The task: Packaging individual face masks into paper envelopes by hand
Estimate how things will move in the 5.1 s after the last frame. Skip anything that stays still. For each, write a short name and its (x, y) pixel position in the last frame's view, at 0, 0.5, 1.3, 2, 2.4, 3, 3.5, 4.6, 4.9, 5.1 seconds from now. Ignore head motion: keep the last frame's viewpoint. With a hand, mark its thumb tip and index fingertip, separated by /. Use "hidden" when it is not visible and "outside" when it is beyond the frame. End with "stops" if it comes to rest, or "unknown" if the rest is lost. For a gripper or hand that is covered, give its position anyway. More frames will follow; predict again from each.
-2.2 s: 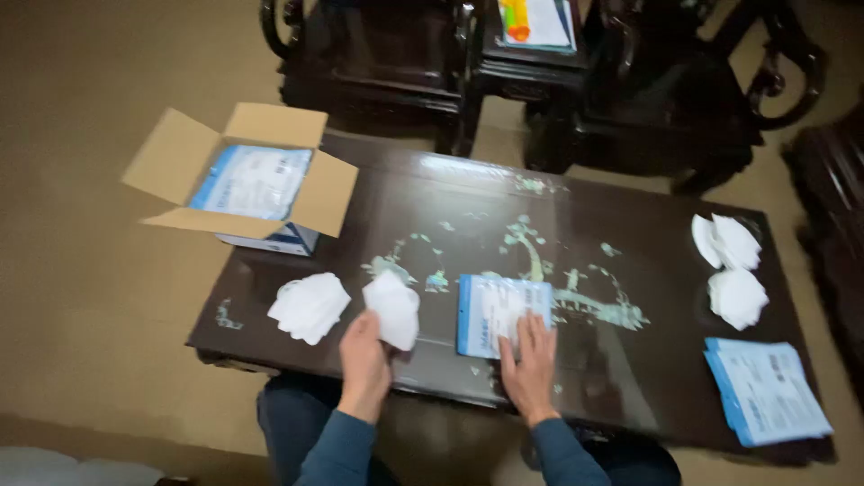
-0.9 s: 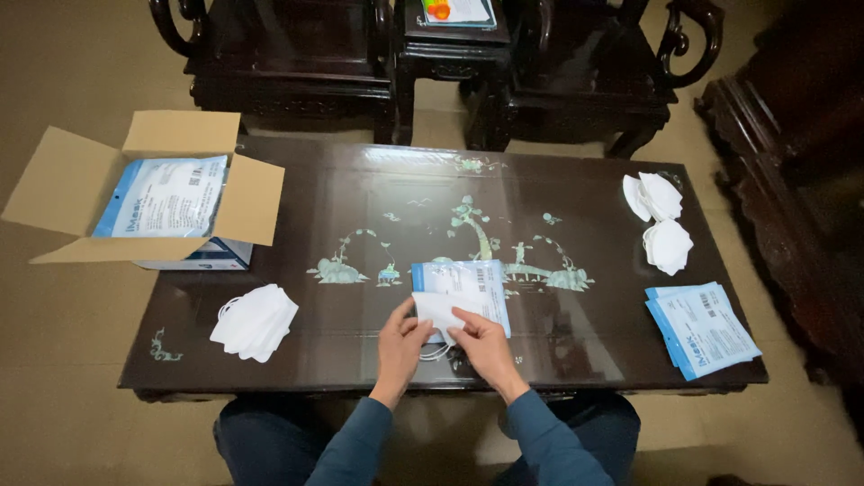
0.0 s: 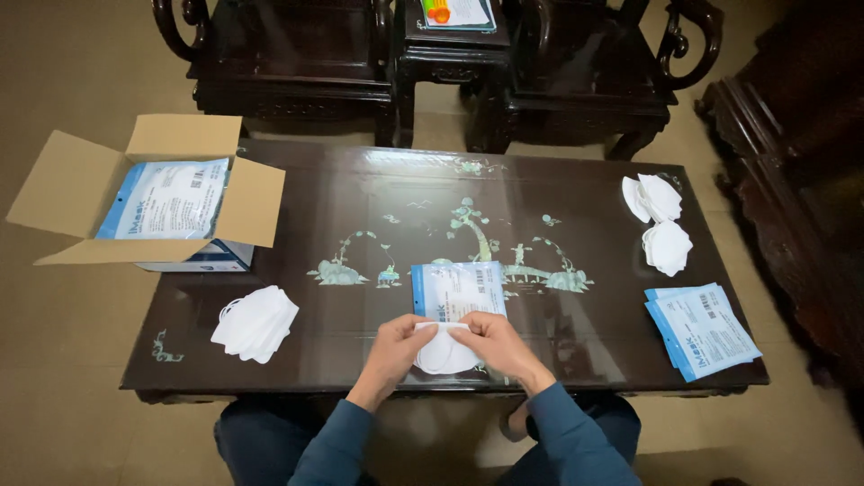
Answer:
blue and white mask pouch: (459, 296) (459, 296) (459, 301) (457, 297) (460, 298) (457, 306) (453, 310) (448, 321) (436, 326) (439, 328)
white folded face mask: (444, 348) (445, 331) (392, 309) (401, 306) (416, 309) (414, 316) (414, 320) hidden hidden hidden
left hand: (436, 329)/(436, 323) (443, 346)/(444, 332) (399, 301)/(400, 308) (407, 301)/(404, 304) (418, 308)/(416, 311) (419, 315)/(425, 322) (412, 303)/(434, 307) (410, 308)/(436, 315) (421, 314)/(433, 317) (421, 320)/(415, 319)
right hand: (455, 333)/(457, 337) (452, 317)/(453, 340) (423, 325)/(440, 308) (434, 324)/(437, 323) (443, 324)/(444, 328) (433, 334)/(435, 333) (431, 339)/(433, 343) (421, 349)/(423, 339) (437, 342)/(442, 345) (469, 316)/(484, 304)

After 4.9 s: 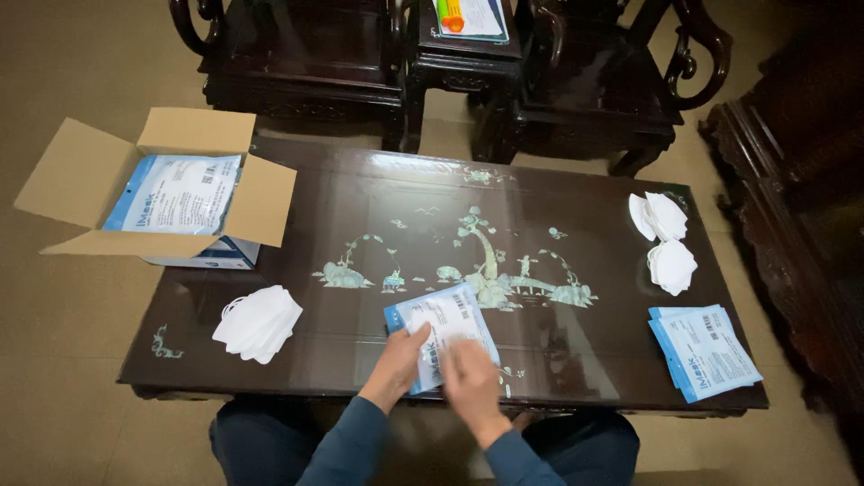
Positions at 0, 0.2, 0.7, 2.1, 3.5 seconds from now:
blue and white mask pouch: (443, 336) (445, 338) (445, 335) (454, 335) (451, 296)
left hand: (428, 324)/(439, 327) (426, 330)/(420, 327) (427, 328)/(425, 343) (436, 333)/(438, 323) (421, 322)/(413, 298)
right hand: (444, 353)/(448, 356) (476, 328)/(490, 316) (469, 338)/(464, 331) (462, 348)/(460, 338) (454, 319)/(459, 294)

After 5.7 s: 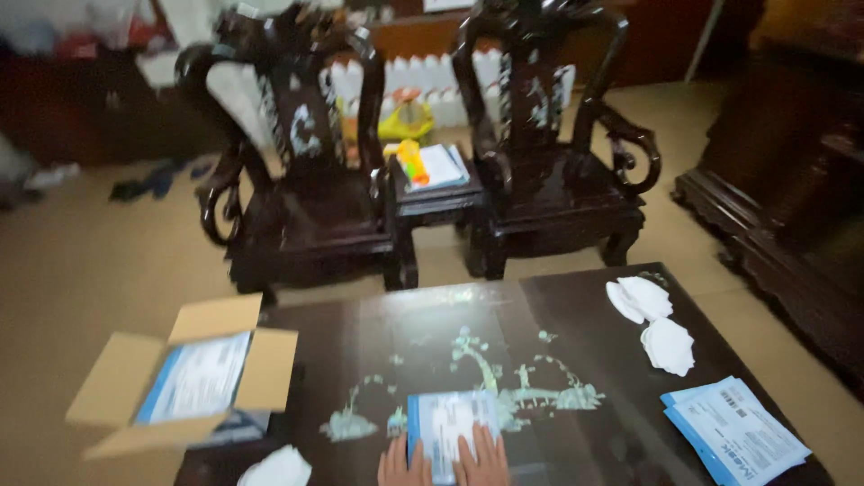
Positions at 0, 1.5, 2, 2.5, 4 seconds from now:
white folded face mask: hidden (270, 482) (413, 456) (435, 455) (431, 463)
left hand: (431, 461)/(422, 446) outside/(250, 479) (391, 466)/(404, 457) (415, 461)/(424, 457) (427, 479)/(423, 461)
right hand: (456, 464)/(461, 440) (470, 461)/(475, 433) (436, 484)/(429, 481) (463, 455)/(465, 426) (453, 457)/(439, 473)

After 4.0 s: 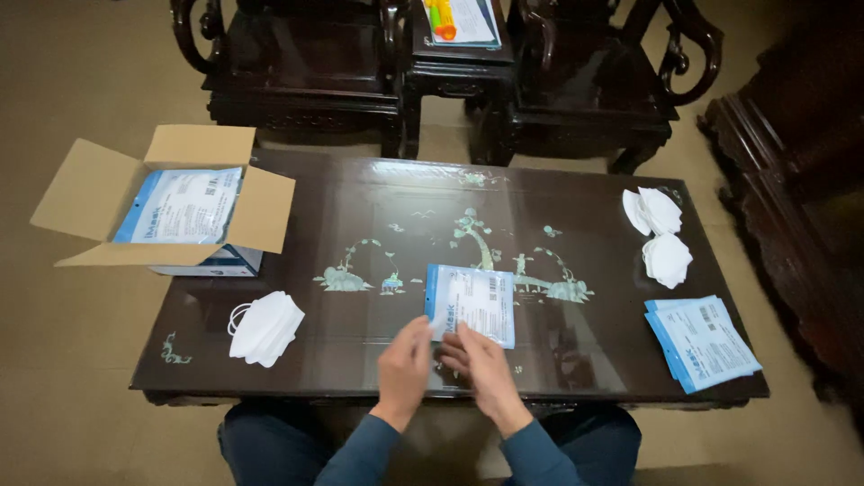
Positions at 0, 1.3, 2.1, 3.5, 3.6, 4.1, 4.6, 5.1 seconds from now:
blue and white mask pouch: (470, 306) (470, 304) (473, 300) (457, 319) (452, 319) (456, 339) (454, 338) (453, 329)
white folded face mask: (436, 328) (417, 311) (424, 317) hidden hidden hidden hidden hidden
left hand: (431, 341)/(428, 325) (418, 301)/(422, 306) (422, 308)/(424, 313) (446, 311)/(461, 318) (445, 316)/(457, 322) (438, 328)/(437, 331) (442, 333)/(416, 345) (417, 317)/(393, 305)
right hand: (461, 326)/(443, 337) (439, 331)/(448, 321) (456, 328)/(458, 328) (437, 351)/(441, 356) (433, 354)/(434, 356) (484, 331)/(478, 329) (474, 339)/(474, 329) (475, 333)/(475, 323)

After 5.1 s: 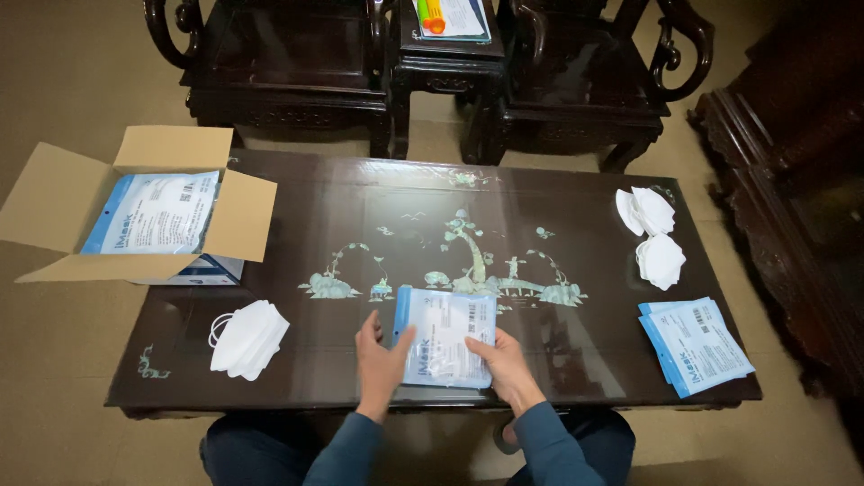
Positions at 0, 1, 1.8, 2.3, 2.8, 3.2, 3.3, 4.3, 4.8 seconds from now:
blue and white mask pouch: (444, 337) (438, 330) (454, 304) stops
white folded face mask: hidden hidden (252, 333) (252, 333) (252, 333) (252, 333) (254, 332) (434, 326) (431, 322)
left hand: (406, 327)/(381, 313) (402, 325)/(394, 303) (400, 336)/(389, 309) (396, 336)/(387, 313) (261, 334)/(244, 322) (254, 340)/(248, 326) (252, 341)/(248, 327) (417, 343)/(422, 326) unknown
right hand: (467, 341)/(467, 330) (435, 380)/(445, 324) (450, 339)/(461, 310) (456, 342)/(463, 319) (458, 342)/(462, 320) (458, 342)/(462, 320) (458, 342)/(462, 320) (450, 348)/(441, 358) unknown

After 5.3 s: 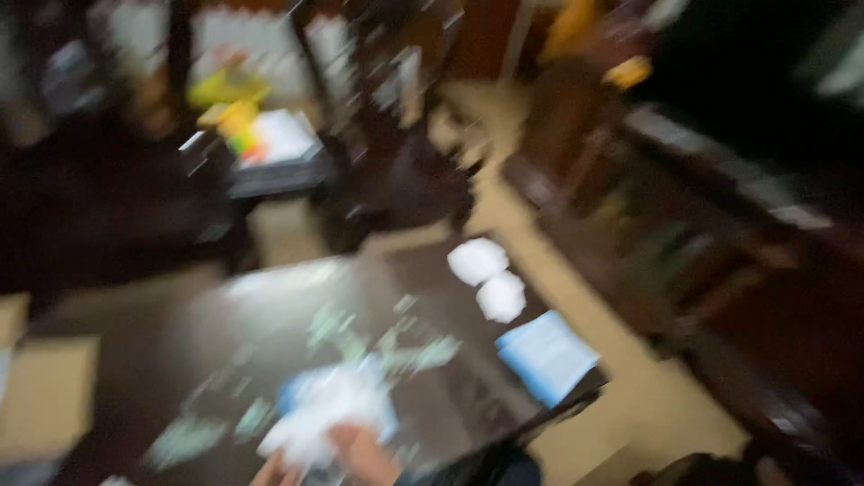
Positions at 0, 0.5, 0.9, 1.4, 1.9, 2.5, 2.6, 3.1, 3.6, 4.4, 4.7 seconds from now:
blue and white mask pouch: (340, 398) (340, 398) (340, 398) (340, 398) (340, 398) (340, 398) (340, 398) (329, 404) (336, 403) (308, 418) (319, 427)
white folded face mask: (304, 435) (287, 436) (282, 445) (287, 484) (269, 462) (278, 485) (276, 484) outside (266, 436) (257, 462) (265, 460)
left hand: (304, 465)/(298, 434) (290, 470)/(278, 445) (290, 471)/(284, 453) (286, 461)/(292, 459) (269, 463)/(275, 459) (290, 480)/(302, 473) (286, 479)/(298, 472) outside/(243, 480) (281, 428)/(279, 426) (280, 445)/(290, 434) (280, 443)/(301, 436)
right hand: (329, 440)/(328, 437) (320, 460)/(315, 435) (320, 457)/(311, 438) (311, 448)/(311, 447) (323, 439)/(314, 456) (303, 462)/(302, 473) (298, 460)/(307, 473) (275, 452)/(309, 424) (309, 436)/(314, 437) (296, 457)/(294, 450) (296, 469)/(296, 463)

